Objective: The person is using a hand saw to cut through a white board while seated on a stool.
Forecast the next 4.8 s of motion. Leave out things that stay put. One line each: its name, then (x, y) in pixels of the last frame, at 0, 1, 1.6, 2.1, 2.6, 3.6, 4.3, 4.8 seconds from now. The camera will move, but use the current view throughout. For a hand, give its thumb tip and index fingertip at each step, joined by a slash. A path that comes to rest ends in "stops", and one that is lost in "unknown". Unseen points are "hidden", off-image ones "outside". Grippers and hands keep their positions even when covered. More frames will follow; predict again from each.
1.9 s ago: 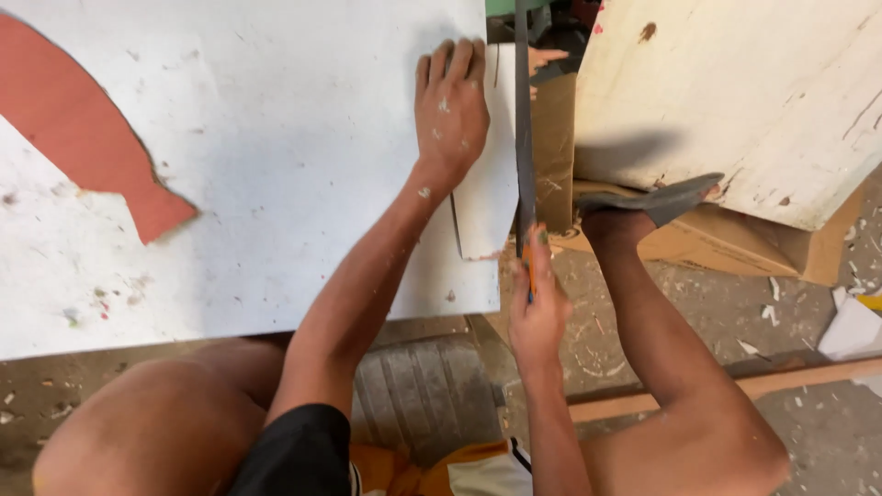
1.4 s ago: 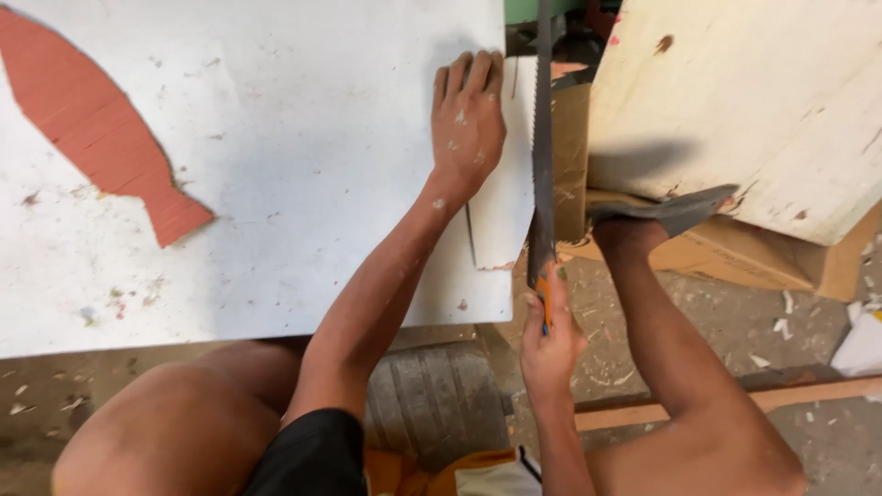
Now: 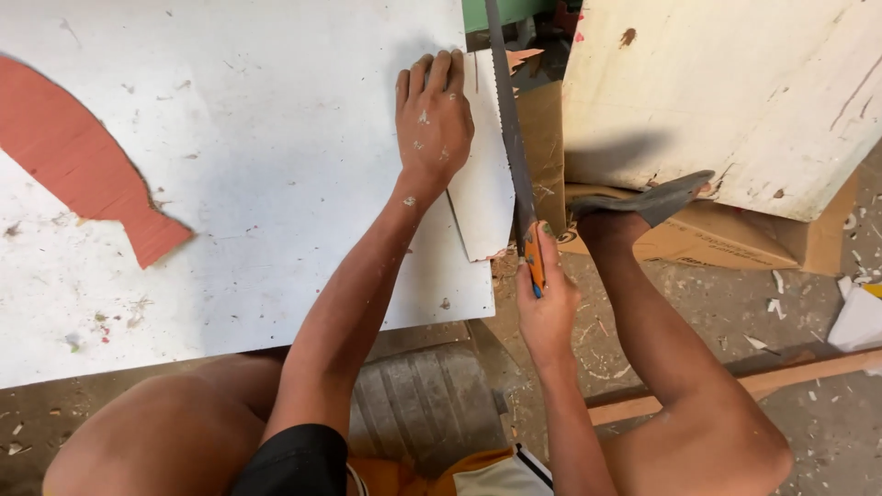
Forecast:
hand saw with orange and blue handle: (517, 158) (518, 169) (530, 293) (522, 182) (523, 185) (533, 277) (536, 284) (526, 185)
left hand: (450, 93)/(456, 54) (480, 137)/(463, 95) (484, 133)/(466, 89) (484, 133)/(466, 89) (484, 141)/(472, 96) (479, 135)/(465, 92) stops
right hand: (526, 265)/(540, 227) (517, 273)/(539, 235) (532, 403)/(553, 365) (524, 302)/(546, 257) (532, 286)/(554, 237) (536, 392)/(567, 349) (546, 401)/(573, 358) (533, 297)/(561, 244)

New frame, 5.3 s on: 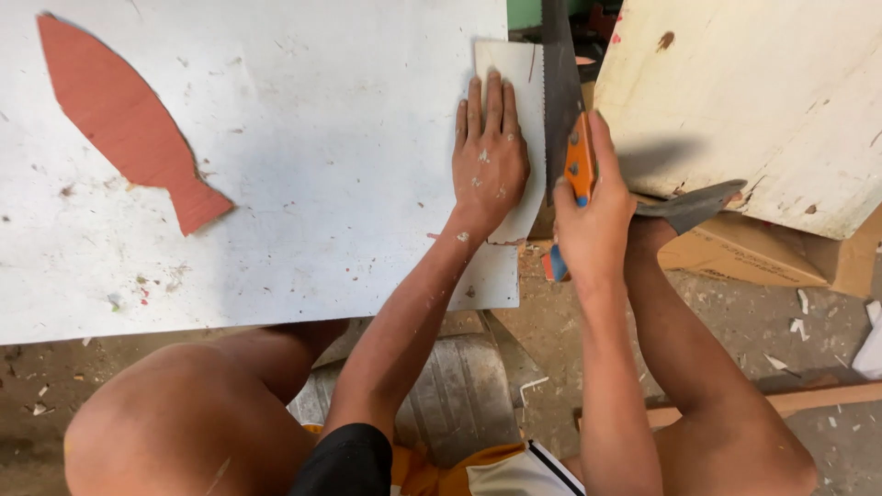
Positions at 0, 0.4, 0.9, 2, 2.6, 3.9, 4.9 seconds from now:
hand saw with orange and blue handle: (562, 90) (559, 254) (565, 244) (552, 129) (551, 170) (556, 184) (564, 142)
left hand: (505, 128)/(506, 82) (513, 129)/(503, 86) (495, 72)/(485, 56) (485, 66)/(485, 42) (467, 68)/(481, 36) (499, 87)/(500, 50) (507, 92)/(506, 54)
right hand: (570, 179)/(595, 113) (556, 367)/(585, 324) (578, 357)/(596, 312) (565, 238)/(583, 196) (557, 280)/(582, 239) (555, 287)/(575, 254) (562, 245)/(590, 199)

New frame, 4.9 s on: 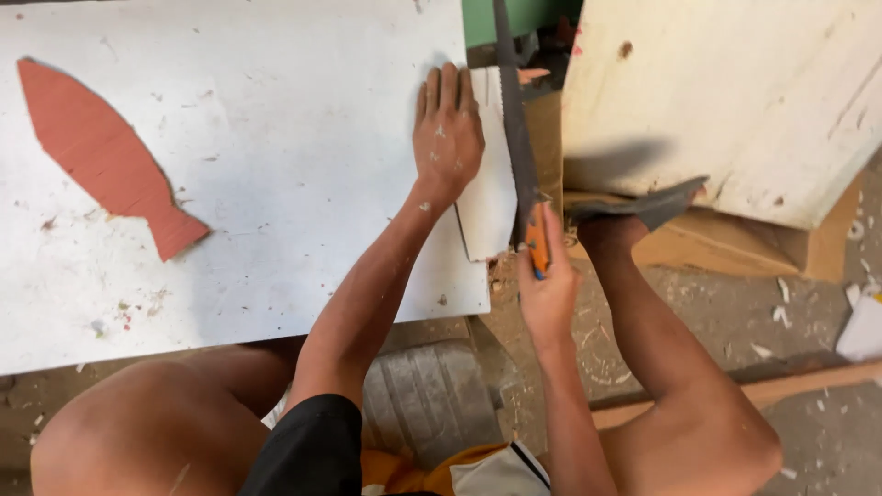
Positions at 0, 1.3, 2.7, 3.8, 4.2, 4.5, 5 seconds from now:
hand saw with orange and blue handle: (520, 152) (673, 271) (614, 247) (507, 231) (503, 233) (498, 236) (505, 232)
white plywood board piece: (488, 165) (515, 247) (502, 211) (546, 198) (538, 195) (538, 187) (539, 187)
left hand: (467, 106)/(463, 70) (469, 153)/(430, 177) (430, 251)/(420, 205) (472, 187)/(473, 188) (472, 189)/(468, 190) stops
right hand: (525, 249)/(547, 204) (651, 333)/(702, 309) (605, 333)/(634, 303) (518, 308)/(539, 258) (514, 312)/(534, 264) (509, 309)/(524, 254) (514, 307)/(533, 257)

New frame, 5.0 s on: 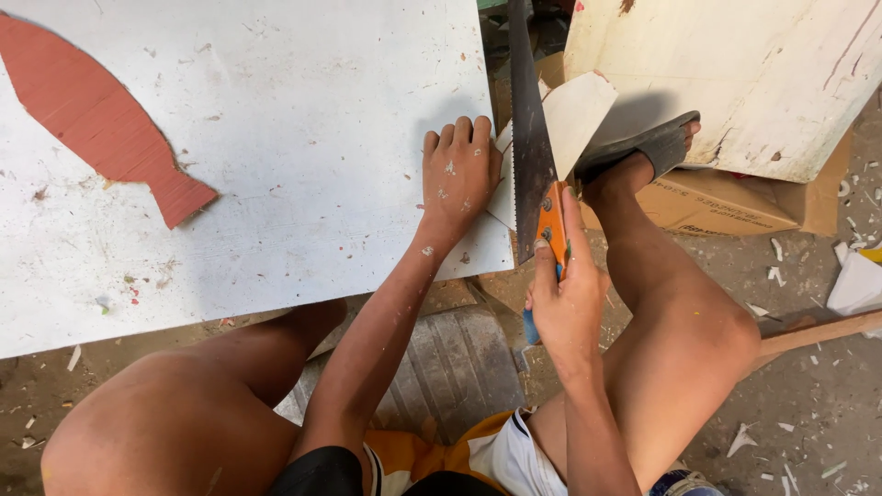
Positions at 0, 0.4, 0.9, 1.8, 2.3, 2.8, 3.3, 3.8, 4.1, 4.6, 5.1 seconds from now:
hand saw with orange and blue handle: (535, 168) (529, 173) (525, 177) (556, 181) (564, 175) (535, 162) (530, 166) (529, 167) (534, 159) (556, 165) (547, 174)
white plywood board piece: (557, 134) (552, 136) (550, 137) (528, 153) (531, 151) (560, 135) (557, 137) (554, 135) (560, 133) (528, 149) (566, 144)
left hand: (489, 144)/(482, 145) (486, 142)/(483, 146) (487, 140)/(485, 146) (491, 141)/(492, 141) (496, 152)/(496, 138) (493, 148)/(489, 151) (492, 143)/(489, 148) (493, 148)/(491, 152) (493, 147)/(490, 154) (515, 157)/(497, 137) (496, 163)/(502, 144)
right hand: (546, 247)/(566, 192) (539, 248)/(557, 193) (536, 239)/(550, 175) (565, 265)/(595, 214) (573, 249)/(602, 199) (546, 233)/(567, 186) (535, 230)/(556, 179) (533, 237)/(556, 182) (544, 231)/(563, 173) (567, 237)/(597, 187) (558, 251)/(580, 201)

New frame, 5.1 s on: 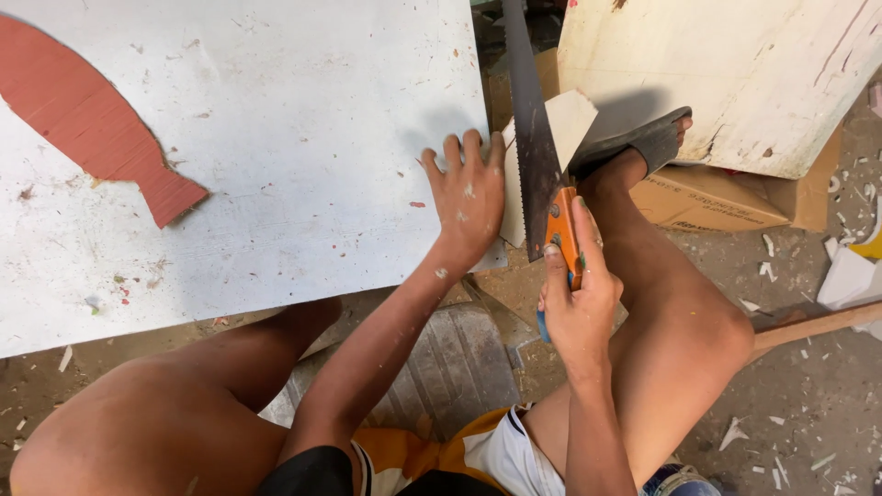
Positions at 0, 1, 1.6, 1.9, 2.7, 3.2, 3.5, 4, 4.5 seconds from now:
hand saw with orange and blue handle: (540, 172) (509, 166) (511, 169) (514, 168) (511, 150) (523, 123) (621, 188) (459, 185) (463, 156)
white plywood board piece: (560, 142) (553, 146) (554, 145) (555, 147) (555, 142) (518, 178) (539, 153) (423, 37) (660, 181)
left hand: (490, 161)/(495, 142) (493, 144)/(488, 149) (492, 145)/(495, 144) (491, 146)/(497, 141) (487, 148)/(492, 147) (487, 148)/(490, 146) (504, 143)/(499, 144) (363, 95)/(369, 86) (557, 187)/(554, 188)
right hand: (551, 249)/(573, 200) (541, 241)/(551, 180) (537, 245)/(554, 193) (538, 245)/(557, 193) (545, 234)/(558, 176) (564, 198)/(581, 136) (636, 269)/(684, 227) (451, 278)/(449, 255) (710, 180)/(661, 194)

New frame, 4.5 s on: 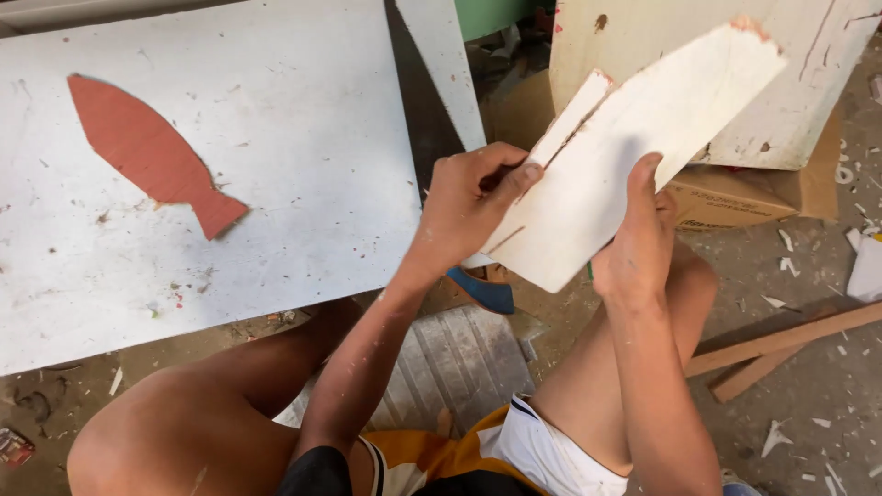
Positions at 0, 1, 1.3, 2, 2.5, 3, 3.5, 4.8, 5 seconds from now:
hand saw with orange and blue handle: (434, 131) (434, 131) (434, 131) (447, 166) (621, 190) (519, 175) (493, 166) (489, 163) (479, 164)
white plywood board piece: (620, 154) (665, 156) (642, 171) (316, 82) (521, 175) (511, 187) (535, 148) stops
narrow white plywood strip: (568, 121) (553, 141) (457, 42) (399, 37) hidden hidden hidden hidden hidden
left hand: (532, 166)/(532, 169) (547, 167)/(544, 185) (486, 116)/(458, 150) (222, 84)/(226, 151) (463, 143)/(449, 169) (474, 160)/(464, 167) (480, 165)/(473, 174) (479, 182)/(472, 186) (477, 182)/(475, 185)
right hand: (661, 149)/(629, 170) (656, 182)/(642, 220) (684, 171)/(644, 172) (459, 280)/(464, 244) (619, 308)/(664, 287) (547, 271)/(572, 219) (532, 258)/(552, 210) (536, 249)/(556, 200) (531, 251)/(548, 204)

